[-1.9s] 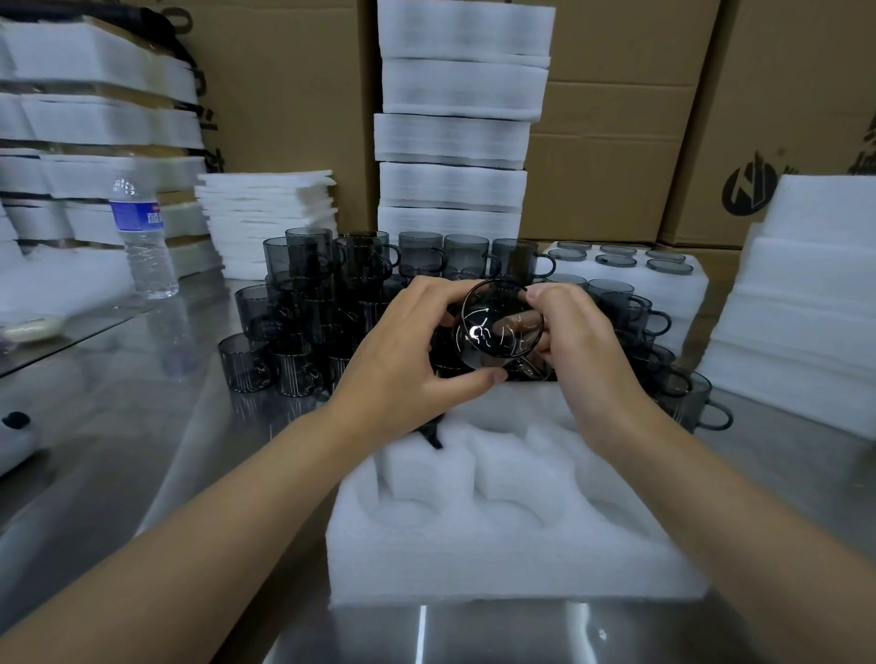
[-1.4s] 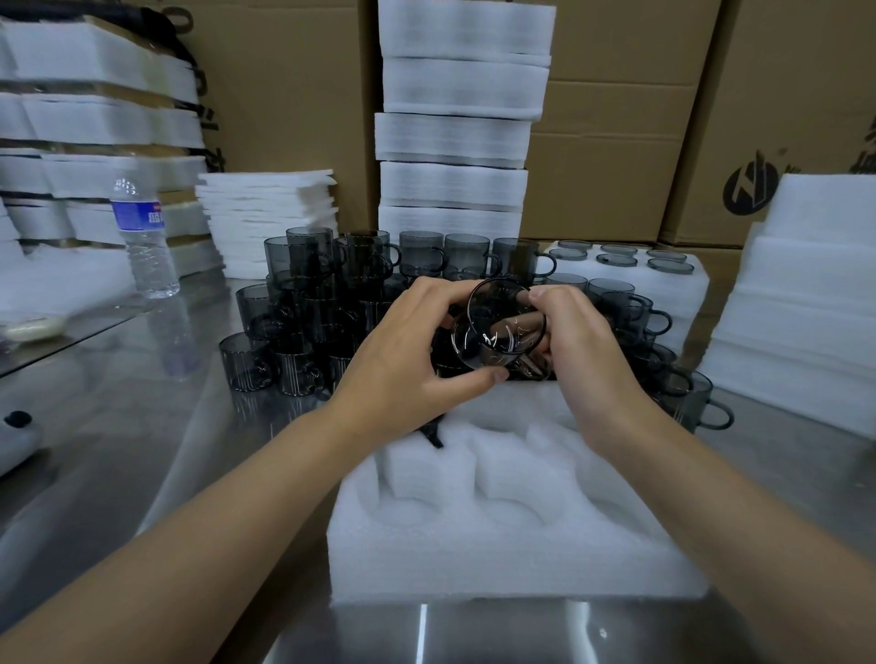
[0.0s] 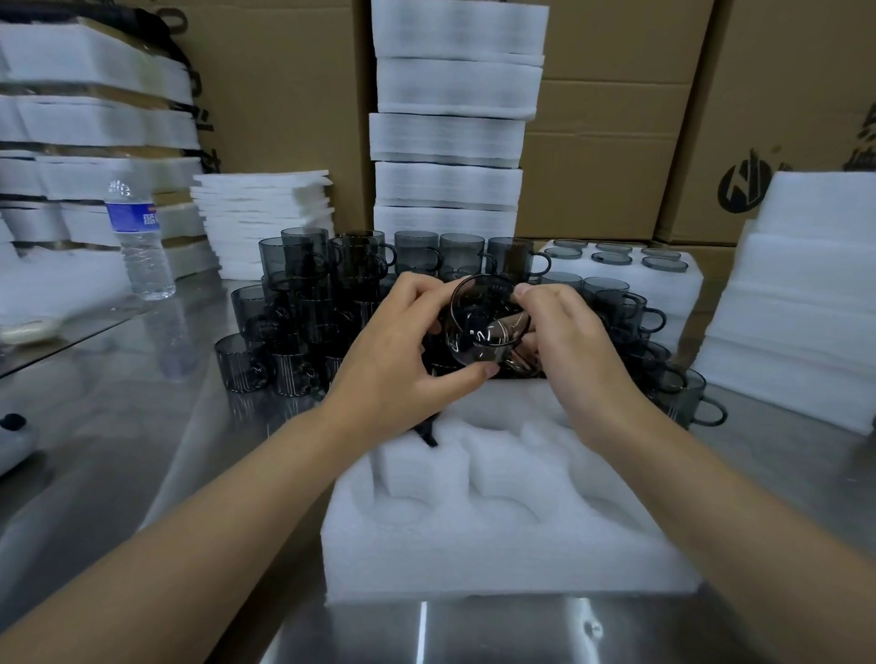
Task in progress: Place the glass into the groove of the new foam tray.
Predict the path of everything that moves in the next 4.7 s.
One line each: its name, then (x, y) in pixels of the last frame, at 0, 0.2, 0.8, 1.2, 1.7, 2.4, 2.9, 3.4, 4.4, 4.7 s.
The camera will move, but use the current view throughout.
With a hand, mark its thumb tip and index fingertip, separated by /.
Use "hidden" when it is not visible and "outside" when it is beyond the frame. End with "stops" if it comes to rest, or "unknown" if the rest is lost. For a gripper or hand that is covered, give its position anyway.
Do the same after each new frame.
smoky gray glass mug: (486, 322) (488, 331) (496, 382) (500, 390) (496, 393) (492, 398) (493, 401) stops
left hand: (496, 364)/(482, 278) (494, 366)/(475, 275) (505, 405)/(513, 330) (505, 396)/(506, 346) (471, 347)/(484, 354) (499, 394)/(493, 386) (499, 389)/(493, 394) (498, 409)/(494, 389) (495, 412)/(495, 384) (496, 411)/(494, 382)
right hand: (514, 281)/(503, 303) (510, 288)/(500, 327) (502, 336)/(503, 363) (504, 332)/(499, 359) (506, 346)/(505, 358) (492, 341)/(504, 368) (494, 352)/(513, 389) (488, 366)/(500, 394) (488, 365)/(501, 366) (483, 345)/(479, 327)

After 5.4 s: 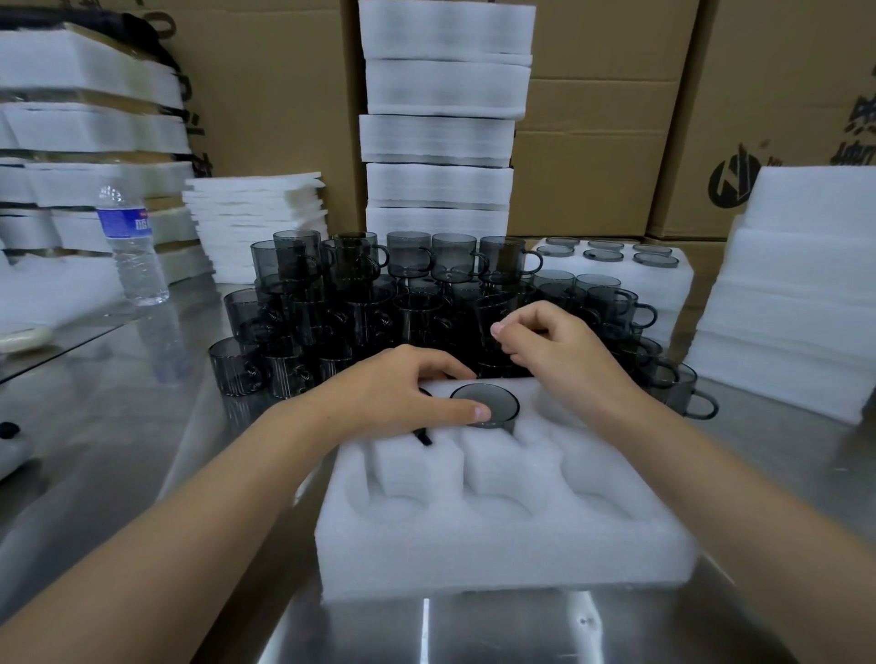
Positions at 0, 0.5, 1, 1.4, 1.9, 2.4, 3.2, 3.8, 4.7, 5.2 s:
smoky gray glass mug: (498, 329) (486, 331) (491, 323) (485, 316) (482, 301) (471, 327) (470, 333) (469, 334) (524, 347) (563, 380)
left hand: (488, 412)/(486, 381) (487, 411)/(485, 384) (488, 412)/(486, 384) (488, 410)/(484, 380) (476, 366)/(453, 327) (487, 375)/(457, 283) (482, 377)/(464, 297) (484, 378)/(463, 298) (488, 389)/(479, 339) (467, 370)/(471, 381)
right hand: (489, 323)/(491, 332) (500, 317)/(526, 303) (501, 296)/(526, 320) (504, 307)/(536, 329) (509, 299)/(529, 318) (499, 314)/(523, 325) (487, 319)/(482, 309) (488, 320)/(483, 312) (481, 344)/(524, 311) (522, 354)/(560, 349)

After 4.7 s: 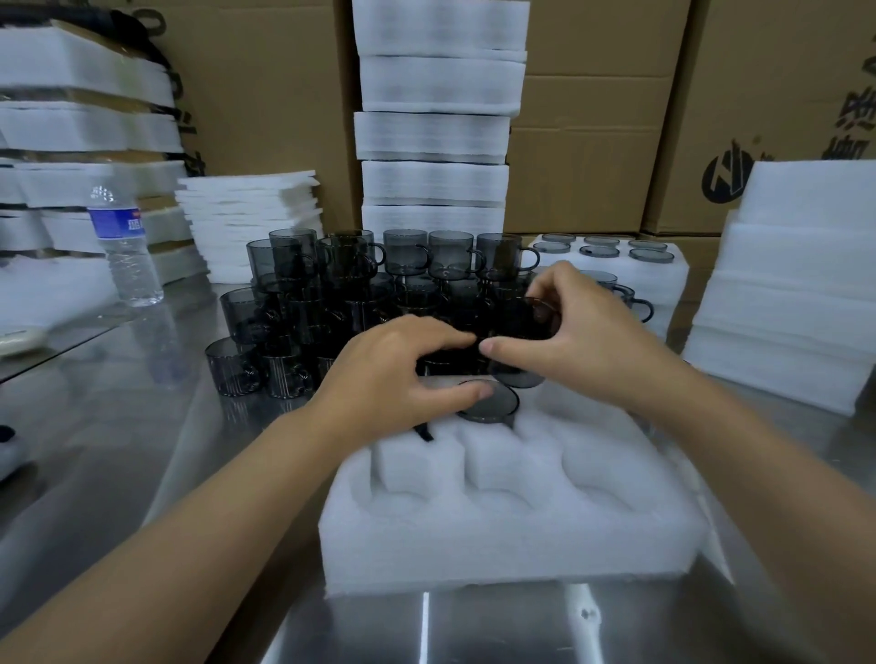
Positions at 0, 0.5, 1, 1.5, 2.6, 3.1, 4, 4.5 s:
smoky gray glass mug: (523, 342) (562, 375) (569, 386) (567, 391) (561, 402) hidden hidden hidden
left hand: (488, 385)/(478, 335) (466, 366)/(470, 377) (463, 363)/(466, 379) (463, 362)/(465, 379) (462, 364)/(466, 378) (461, 365)/(467, 381) (430, 293)/(438, 293) (386, 271)/(373, 228)
right hand: (481, 340)/(523, 307) (521, 350)/(558, 345) (526, 373)/(552, 357) (520, 381)/(553, 378) (484, 354)/(505, 390) (487, 365)/(492, 400) (481, 377)/(482, 385) (478, 383)/(490, 390)

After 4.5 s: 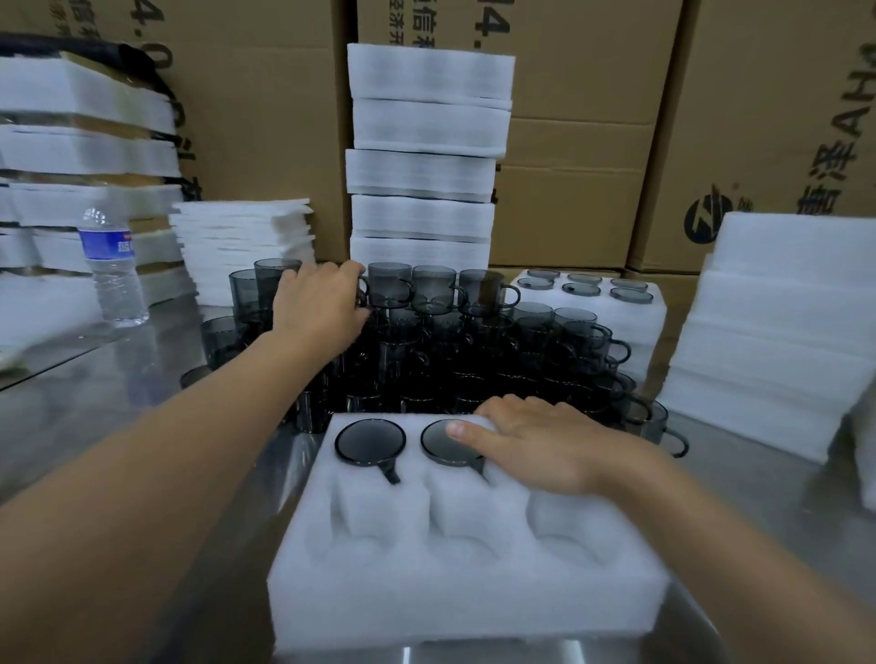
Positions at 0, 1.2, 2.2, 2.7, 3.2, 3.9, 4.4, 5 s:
smoky gray glass mug: (333, 288) (431, 362) (447, 375) (442, 372) stops
left hand: (368, 305)/(356, 262) (433, 408)/(450, 318) (464, 446)/(433, 299) (460, 455)/(433, 304) (460, 453)/(436, 307) (459, 449)/(437, 308) (454, 443)/(432, 302) (451, 438)/(436, 304)
right hand: (449, 424)/(465, 428) (506, 315)/(491, 333) (469, 363)/(471, 352) (470, 376)/(465, 352) (473, 381)/(467, 353) (476, 382)/(466, 350) (467, 383)/(467, 343) (464, 382)/(469, 348)

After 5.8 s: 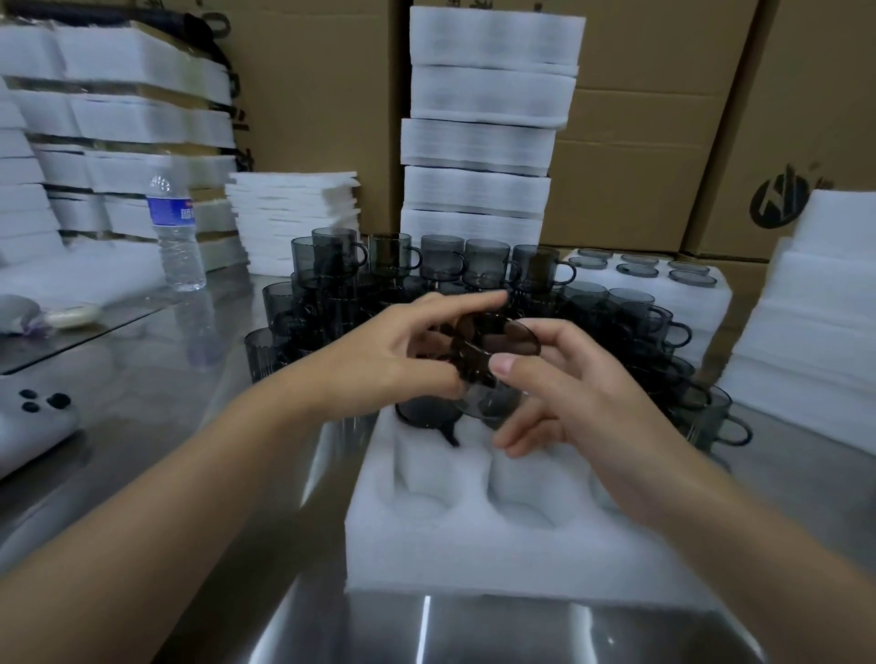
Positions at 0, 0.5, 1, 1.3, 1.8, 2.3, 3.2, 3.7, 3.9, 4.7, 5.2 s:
smoky gray glass mug: (493, 364) (438, 418) (421, 455) (418, 462) (417, 472) (417, 478) stops
left hand: (460, 385)/(513, 296) (389, 407)/(473, 372) (374, 404)/(456, 403) (390, 385)/(444, 355) (391, 426)/(448, 382) (392, 449)/(454, 399) (401, 461)/(468, 412) (398, 457)/(466, 415) (402, 452)/(469, 413) (339, 264)/(310, 227) (325, 256)/(311, 248)
right hand: (480, 360)/(488, 333) (426, 486)/(435, 378) (416, 516)/(425, 418) (410, 520)/(436, 441) (412, 488)/(401, 422) (408, 518)/(404, 440) (405, 506)/(403, 450) (409, 510)/(405, 444) (407, 516)/(398, 447) (444, 451)/(403, 415) (462, 428)/(408, 431)

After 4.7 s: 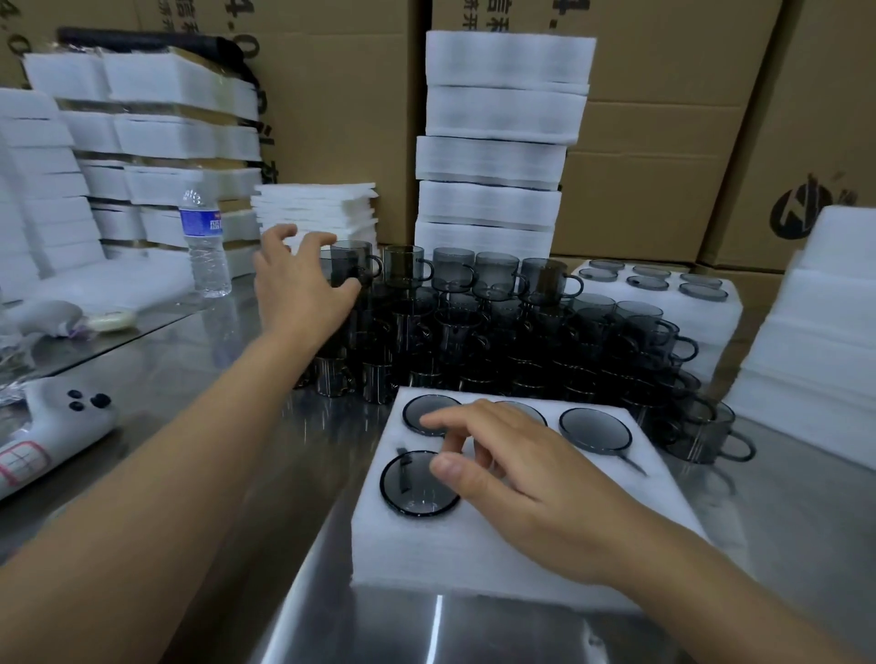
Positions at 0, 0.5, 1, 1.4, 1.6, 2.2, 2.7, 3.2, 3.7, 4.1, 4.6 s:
smoky gray glass mug: (333, 268) (326, 271) (502, 337) (519, 347) (511, 347) (511, 362) (510, 370) (507, 373) (510, 369) (522, 370) (541, 377)
left hand: (354, 277)/(328, 242) (341, 269)/(329, 261) (499, 330)/(492, 315) (522, 379)/(518, 314) (518, 382)/(499, 284) (511, 390)/(508, 298) (516, 410)/(524, 318) (527, 415)/(532, 340) (535, 412)/(528, 330) (537, 415)/(543, 332) (490, 401)/(542, 337)
right hand: (440, 459)/(407, 424) (456, 438)/(412, 439) (558, 318)/(529, 332) (529, 355)/(531, 346) (530, 355)/(528, 340) (542, 338)/(538, 342) (540, 335)/(558, 352) (542, 334)/(544, 351) (546, 335)/(540, 333) (553, 339)/(552, 327) (568, 329)/(558, 320)

